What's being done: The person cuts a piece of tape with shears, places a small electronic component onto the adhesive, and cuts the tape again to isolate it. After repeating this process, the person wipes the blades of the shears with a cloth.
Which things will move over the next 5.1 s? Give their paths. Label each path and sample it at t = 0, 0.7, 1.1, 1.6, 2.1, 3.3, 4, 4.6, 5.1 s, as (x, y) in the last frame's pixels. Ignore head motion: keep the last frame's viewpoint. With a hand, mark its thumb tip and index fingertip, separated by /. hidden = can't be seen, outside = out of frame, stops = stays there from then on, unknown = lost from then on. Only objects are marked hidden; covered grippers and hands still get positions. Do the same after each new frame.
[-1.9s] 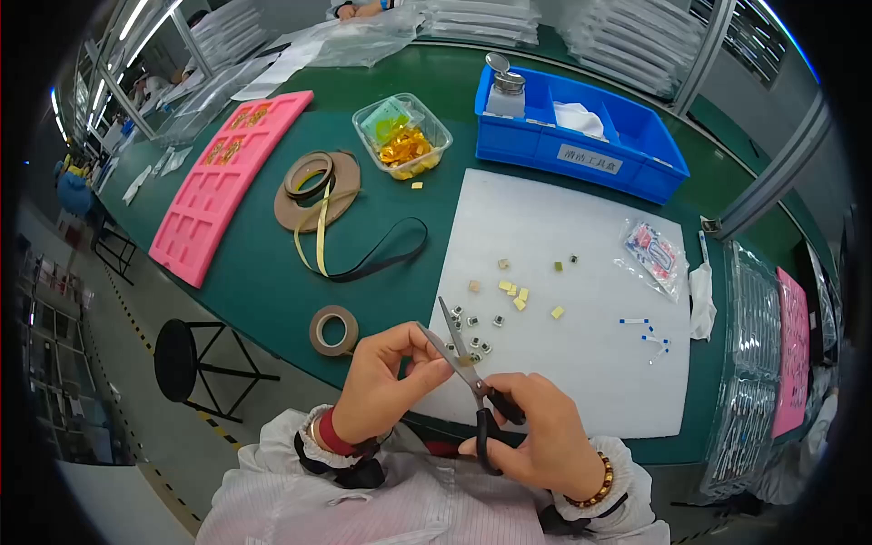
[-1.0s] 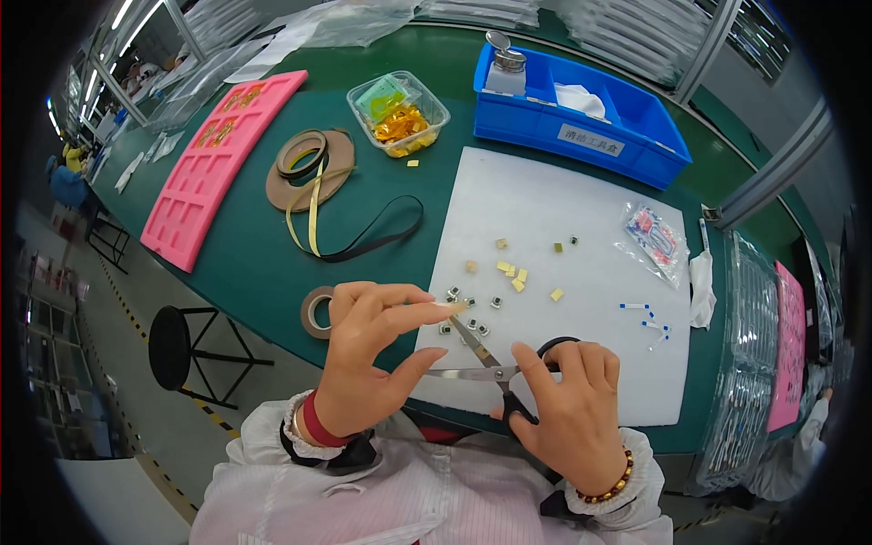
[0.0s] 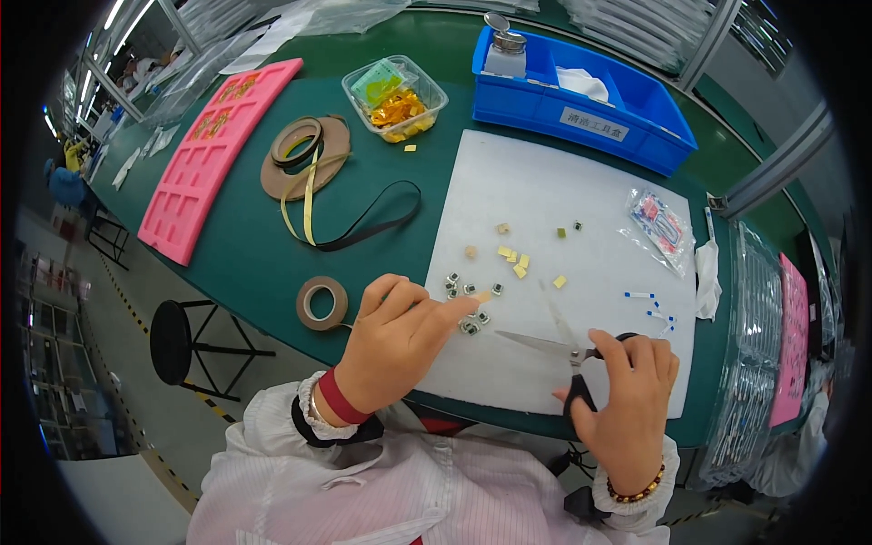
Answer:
black-handled scissors: (576, 356) (681, 373) (674, 361) stops
small square electronic component: (578, 226) (578, 226) (578, 226) (578, 226) (578, 226) (535, 340) (512, 369) stops
left hand: (447, 320)/(471, 300) (468, 408)/(498, 379) (469, 406)/(497, 372) (458, 403)/(479, 382) (458, 393)/(469, 376) (464, 391)/(465, 375) (467, 396)/(472, 376) (469, 393)/(469, 375) (471, 389)/(471, 374)
right hand: (569, 397)/(599, 342) (680, 411)/(698, 376) (523, 401)/(519, 382) (519, 400)/(516, 379) (524, 401)/(524, 380) (547, 344)/(549, 330) (524, 382)/(525, 367) unknown

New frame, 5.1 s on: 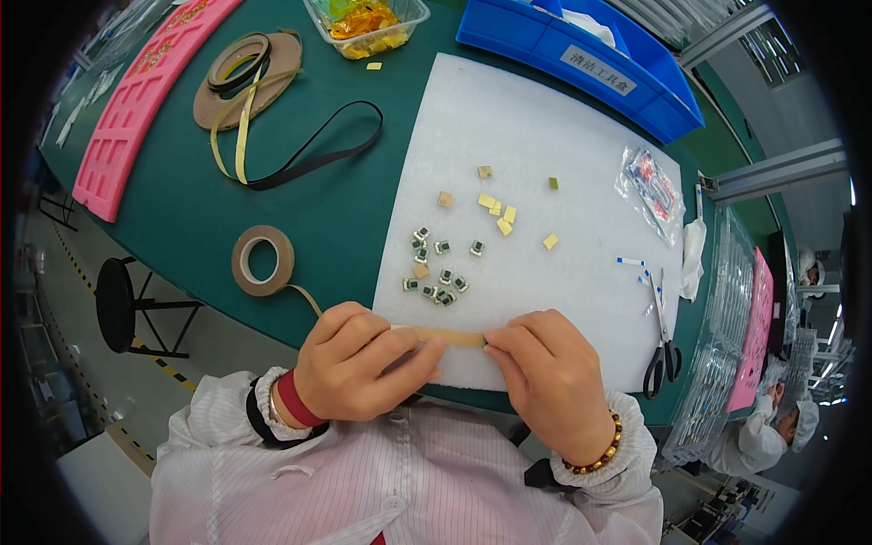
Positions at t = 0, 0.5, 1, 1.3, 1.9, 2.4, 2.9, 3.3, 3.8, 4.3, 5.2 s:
black-handled scissors: (665, 339) (660, 341) (687, 364) (555, 371) (463, 358) (458, 358) (522, 322) (493, 336) (489, 340) (514, 327) (499, 330)
small square electronic component: (484, 341) (469, 282) (446, 250) (440, 271) (443, 295) (442, 296) (502, 277) hidden hidden hidden hidden
left hand: (431, 362)/(432, 345) (438, 318)/(401, 312) (419, 291)/(414, 267) (415, 291)/(410, 278) (416, 304)/(408, 299) (415, 306)/(412, 297) (381, 285)/(374, 256) (421, 308)/(418, 238) (432, 297)/(427, 224) (419, 295)/(416, 217) (432, 296)/(445, 226)
right hand: (497, 354)/(499, 338) (655, 368)/(670, 352) (663, 374)/(701, 341) (499, 420)/(541, 348) (421, 417)/(456, 341) (421, 410)/(449, 339) (491, 357)/(528, 311) (497, 367)/(517, 301) (515, 354)/(501, 301) (525, 360)/(534, 293) (519, 352)/(517, 300)

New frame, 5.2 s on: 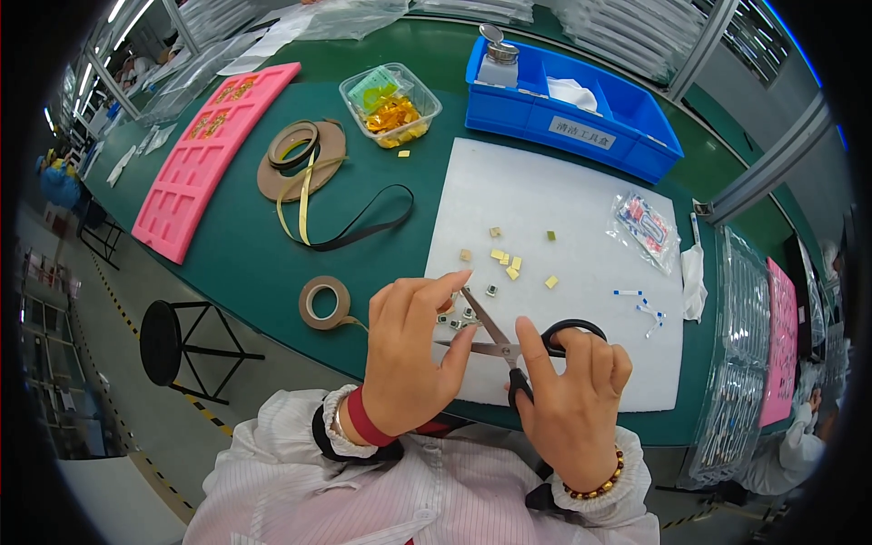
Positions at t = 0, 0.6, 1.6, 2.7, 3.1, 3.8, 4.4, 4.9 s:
black-handled scissors: (510, 352) (501, 353) (499, 363) (620, 377) (603, 365) stops
left hand: (458, 331)/(463, 272) (463, 335)/(472, 284) (465, 338)/(466, 266) (462, 402)/(502, 375) (479, 404)/(502, 374) (459, 396)/(484, 375) (467, 397)/(482, 380) (475, 400)/(483, 380)
right hand: (533, 377)/(525, 330) (518, 391)/(519, 327) (516, 401)/(521, 343) (608, 410)/(620, 381) (518, 389)/(522, 382) (520, 396)/(518, 378) (555, 377)/(555, 370) (560, 244)/(558, 236)

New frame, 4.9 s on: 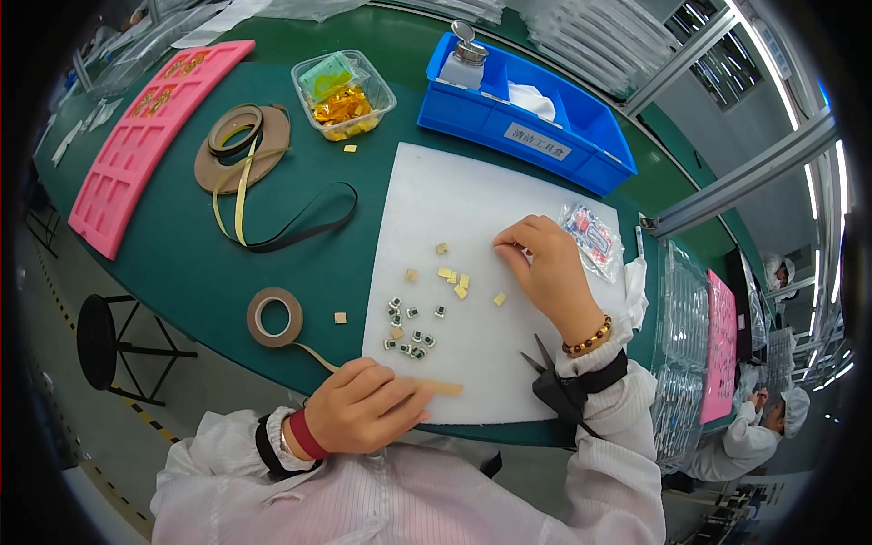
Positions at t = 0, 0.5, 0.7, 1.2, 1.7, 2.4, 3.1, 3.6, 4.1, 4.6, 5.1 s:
black-handled scissors: (553, 377) (553, 377) (553, 377) (553, 377) (553, 377) (553, 377) (573, 396) (456, 403) (441, 398) (442, 397) (469, 369)
small square electronic component: (496, 247) (475, 364) (475, 365) (464, 386) (455, 387) (445, 381) (424, 343) (421, 355) (426, 369) (425, 366) (452, 341)
left hand: (418, 409)/(425, 390) (421, 409)/(424, 389) (420, 408)/(424, 388) (420, 408)/(423, 388) (415, 409)/(426, 389) (414, 401)/(419, 386) (403, 360)/(383, 359) (399, 371)/(382, 366) (404, 381)/(389, 373) (400, 377)/(381, 376) (363, 343)/(346, 326)
right hand: (502, 252)/(502, 244) (487, 377)/(484, 359) (490, 377)/(488, 359) (469, 396)/(474, 380) (463, 398)/(468, 382) (512, 397)/(520, 379) (582, 424)/(592, 377) (431, 458)/(453, 394) (415, 455)/(440, 388) (414, 450)/(438, 390) (455, 402)/(479, 367)

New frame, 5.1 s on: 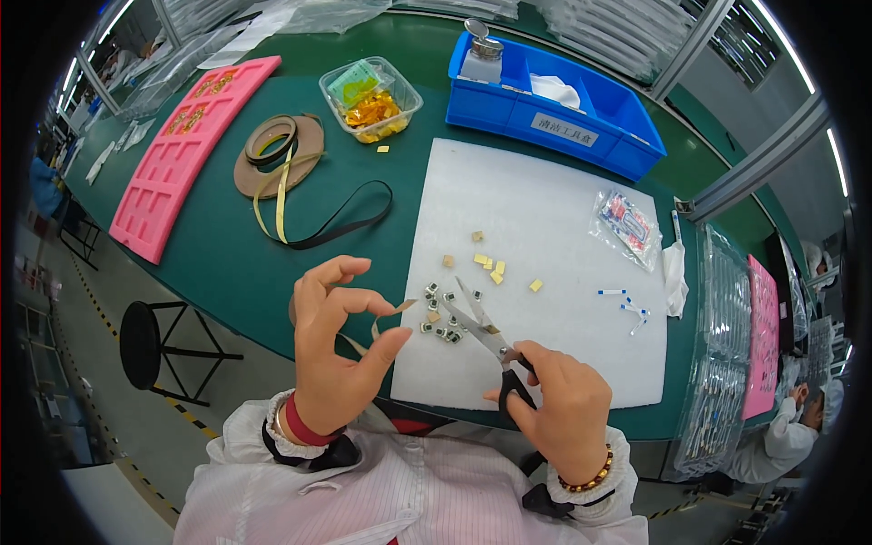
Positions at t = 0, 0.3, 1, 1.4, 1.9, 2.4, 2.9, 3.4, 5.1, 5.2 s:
black-handled scissors: (504, 353) (480, 371) (567, 352) (624, 367) stops
small roll of tan tape: (317, 304) (317, 304) (317, 304) (317, 304) (317, 304) (317, 304) (328, 293) (295, 316) (407, 370) (408, 370)
left hand: (402, 331)/(385, 313) (443, 362)/(449, 324) (431, 309)/(442, 286) (430, 330)/(449, 302) (418, 413)/(437, 382) (413, 421)/(434, 402) (346, 326)/(332, 307) (314, 358)/(313, 329) (390, 399)/(422, 388) (390, 396)/(421, 387)
right hand: (495, 392)/(518, 356) (482, 407)/(505, 356) (554, 390)/(585, 347) (622, 399)/(644, 366) (481, 408)/(503, 372) (464, 402)/(466, 397) (531, 358)/(534, 355) (623, 324)/(621, 303) (422, 392)/(404, 374) (425, 390)/(404, 371)

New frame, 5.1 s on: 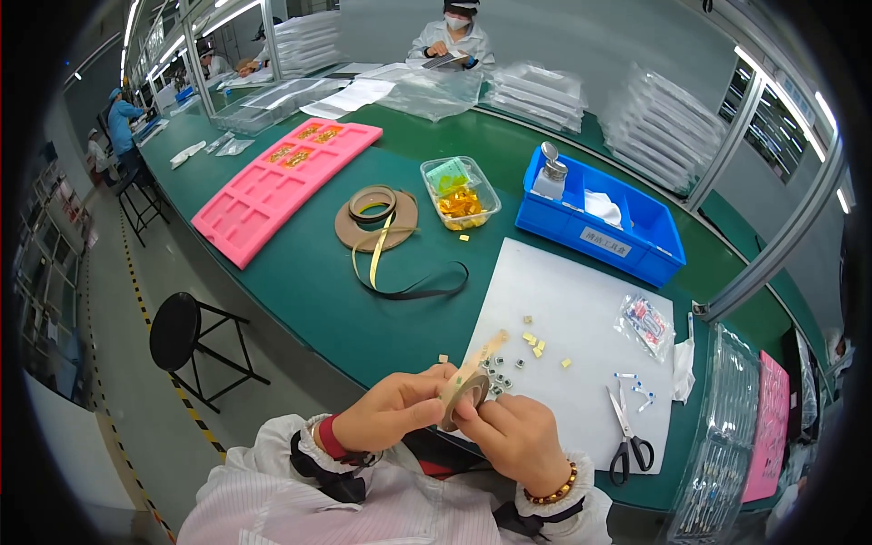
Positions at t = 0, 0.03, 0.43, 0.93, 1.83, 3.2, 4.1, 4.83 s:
small roll of tan tape: (465, 398) (465, 398) (467, 391) (442, 396) (319, 297) stops
black tape strip with yellow backing: (425, 293) (425, 293) (425, 293) (425, 293) (425, 293) (425, 293) (415, 301) (445, 294)
bunch of small yellow squares: (534, 343) (534, 343) (534, 343) (534, 343) hidden (560, 354) stops
left hand: (447, 417)/(471, 415) (448, 415)/(470, 415) (453, 427)/(466, 424) (430, 399)/(424, 424) (410, 376)/(406, 359) (459, 428)/(466, 405) (407, 231)/(404, 229) (519, 387)/(523, 381)
right hand: (465, 426)/(457, 405) (468, 424)/(457, 404) (462, 429)/(464, 420) (464, 448)/(448, 429) (489, 348)/(486, 340) (581, 358)/(570, 349) (617, 459)/(640, 445) (599, 460)/(619, 431)

